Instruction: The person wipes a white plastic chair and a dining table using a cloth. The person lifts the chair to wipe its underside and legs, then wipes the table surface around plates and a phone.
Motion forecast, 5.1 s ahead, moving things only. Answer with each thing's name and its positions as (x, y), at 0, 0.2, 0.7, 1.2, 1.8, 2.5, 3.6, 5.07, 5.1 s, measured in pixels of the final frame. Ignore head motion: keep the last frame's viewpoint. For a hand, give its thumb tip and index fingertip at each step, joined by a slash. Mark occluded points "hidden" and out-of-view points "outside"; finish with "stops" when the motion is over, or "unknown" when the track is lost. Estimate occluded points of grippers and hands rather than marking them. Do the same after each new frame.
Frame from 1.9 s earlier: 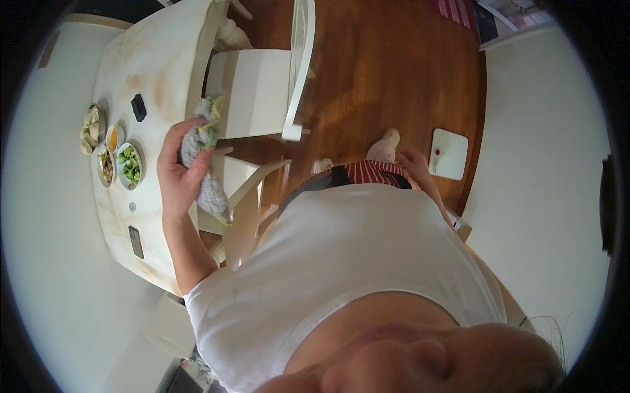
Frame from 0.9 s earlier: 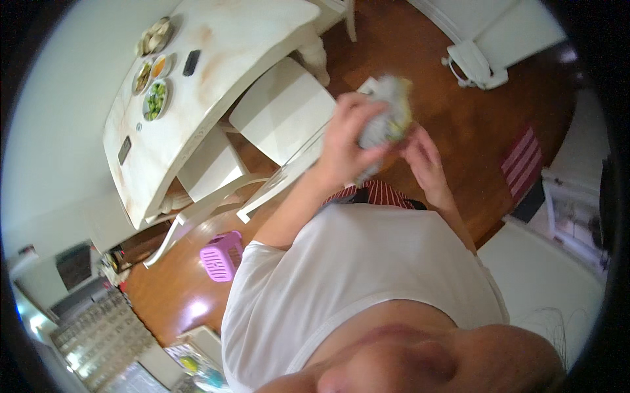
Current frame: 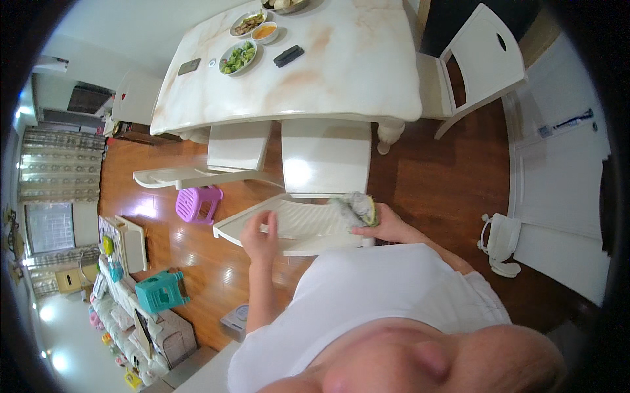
grey cleaning cloth with yellow-green trim: (356, 210) (348, 213) (350, 212) (359, 205) (333, 226) (307, 243) (266, 241) (278, 207) (278, 207)
left hand: (272, 215)/(268, 214) (249, 217)/(249, 219) (250, 211)/(252, 215) (243, 217)/(236, 215) (237, 243)/(225, 239) (239, 238)/(226, 237) (235, 243)/(230, 242) stops
right hand: (352, 233)/(352, 213) (352, 239)/(348, 217) (349, 235)/(346, 214) (359, 219)/(355, 199) (346, 228)/(339, 219) (324, 250)/(313, 243) (281, 247)/(272, 240) (278, 222)/(282, 215) (279, 221)/(284, 215)

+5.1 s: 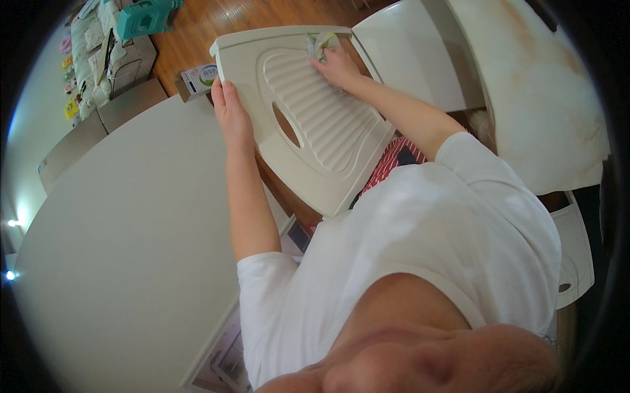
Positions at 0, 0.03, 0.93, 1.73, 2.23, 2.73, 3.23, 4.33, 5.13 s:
grey cleaning cloth with yellow-green trim: (322, 45) (323, 46) (342, 49) (295, 61) (346, 65) (377, 114) (359, 150) (363, 152) (369, 121)
right hand: (306, 61)/(318, 54) (308, 62)/(320, 55) (331, 57)/(344, 52) (295, 78)/(302, 65) (349, 81)/(351, 72) (386, 127)/(380, 117) (367, 169)/(365, 158) (371, 166)/(366, 156) (375, 137)/(377, 127)

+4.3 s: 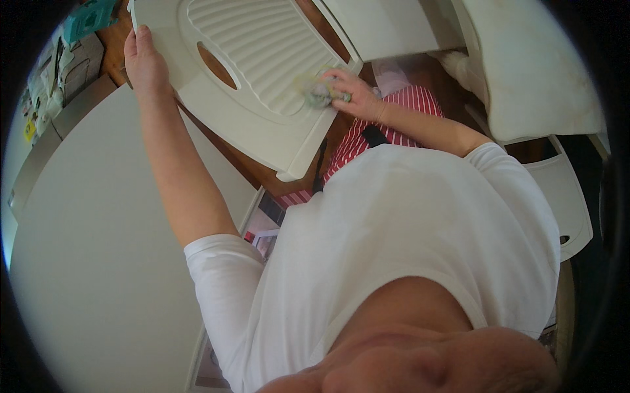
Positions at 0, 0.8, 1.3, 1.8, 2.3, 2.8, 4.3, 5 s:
grey cleaning cloth with yellow-green trim: (321, 91) (326, 62) (281, 94) (323, 54) (313, 53) (275, 78) (308, 37) (267, 46)
right hand: (332, 107)/(326, 95) (335, 78)/(336, 68) (297, 117)/(292, 103) (332, 69)/(333, 60) (318, 70)/(318, 58) (288, 102)/(286, 89) (313, 53)/(314, 44) (279, 68)/(276, 53)

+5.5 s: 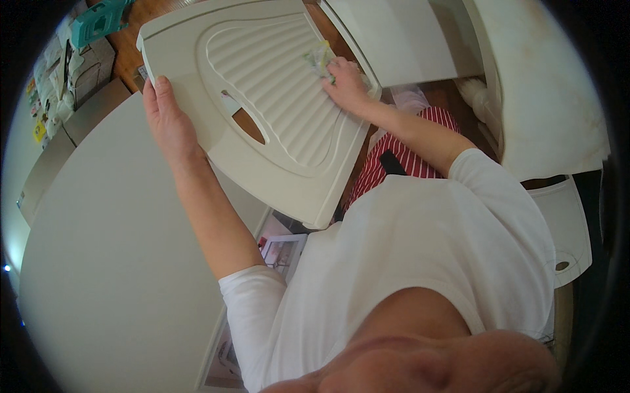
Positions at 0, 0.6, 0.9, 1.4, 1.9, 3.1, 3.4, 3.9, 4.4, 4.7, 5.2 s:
grey cleaning cloth with yellow-green trim: (320, 60) (281, 77) (324, 44) (228, 52) (264, 99) (292, 211) (334, 165) (395, 113) (407, 79) outside (388, 51)
left hand: (157, 78)/(164, 67) (157, 79)/(162, 68) (158, 76)/(161, 68) (158, 82)/(165, 70) (160, 80)/(164, 68) (162, 72)/(166, 55) (161, 66)/(171, 50) (162, 54)/(171, 42) (181, 69)/(176, 60) (182, 85)/(169, 79) (193, 100)/(181, 94)
right hand: (324, 81)/(327, 72) (290, 103)/(291, 88) (322, 60)/(328, 51) (230, 81)/(232, 57) (281, 130)/(264, 119) (305, 224)/(296, 210) (334, 180)/(324, 162) (390, 111)/(393, 104) (403, 65)/(411, 65) outside (376, 57)/(366, 52)

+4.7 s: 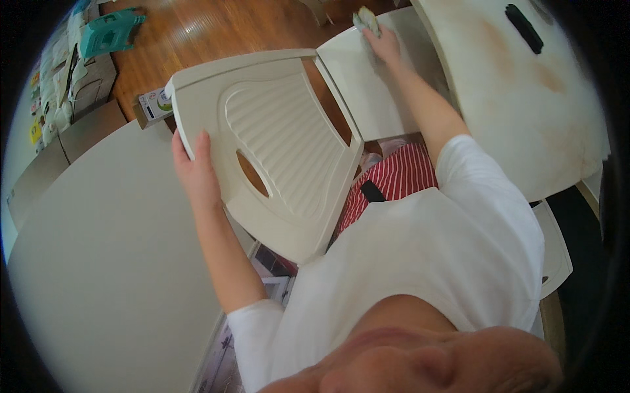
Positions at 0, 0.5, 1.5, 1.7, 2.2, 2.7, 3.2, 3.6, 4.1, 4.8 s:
grey cleaning cloth with yellow-green trim: (367, 22) (372, 106) (363, 143) (356, 110) (323, 90) (310, 145) (254, 240) (243, 228) (279, 228) (310, 150)
left hand: (202, 131)/(188, 122) (210, 146)/(197, 138) (212, 134)/(201, 125) (212, 132)/(203, 122) (212, 127)/(206, 119) (189, 162)/(164, 153) (271, 249)/(235, 250) (228, 232)/(222, 220) (255, 218)/(252, 192) (296, 135)/(289, 120)
right hand: (363, 30)/(375, 24) (362, 111)/(353, 106) (370, 144)/(360, 137) (353, 104)/(350, 100) (330, 67)/(314, 74) (318, 113)/(292, 125) (273, 235)/(255, 216) (274, 210)/(260, 171) (263, 209)/(256, 174) (275, 217)/(271, 183)

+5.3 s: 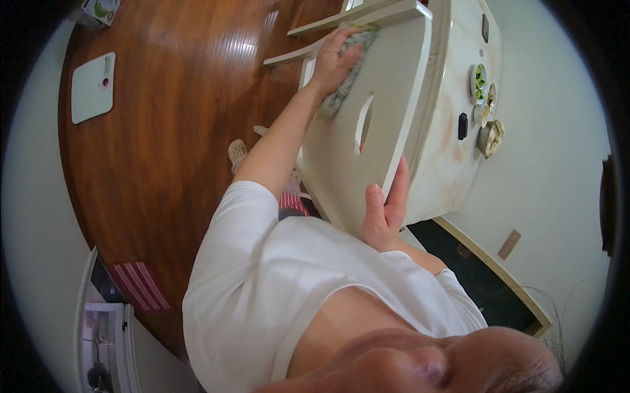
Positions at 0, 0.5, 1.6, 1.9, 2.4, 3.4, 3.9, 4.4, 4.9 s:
grey cleaning cloth with yellow-green trim: (346, 69) (304, 154) (334, 246) (351, 247) (309, 207) (302, 205) (381, 85) (290, 114) (241, 155)
left hand: (358, 48)/(358, 33) (300, 131)/(295, 125) (330, 238)/(330, 194) (363, 256)/(346, 228) (323, 207)/(298, 207) (301, 213)/(274, 178) (411, 77)/(418, 44) (309, 85)/(299, 78) (244, 127)/(245, 129)
right hand: (370, 187)/(393, 148) (368, 190)/(394, 149) (378, 162)/(389, 122) (371, 154)/(380, 118) (361, 140)/(379, 106) (357, 152)/(370, 115) (368, 162)/(379, 128) (368, 157)/(380, 123) (373, 148)/(385, 117)

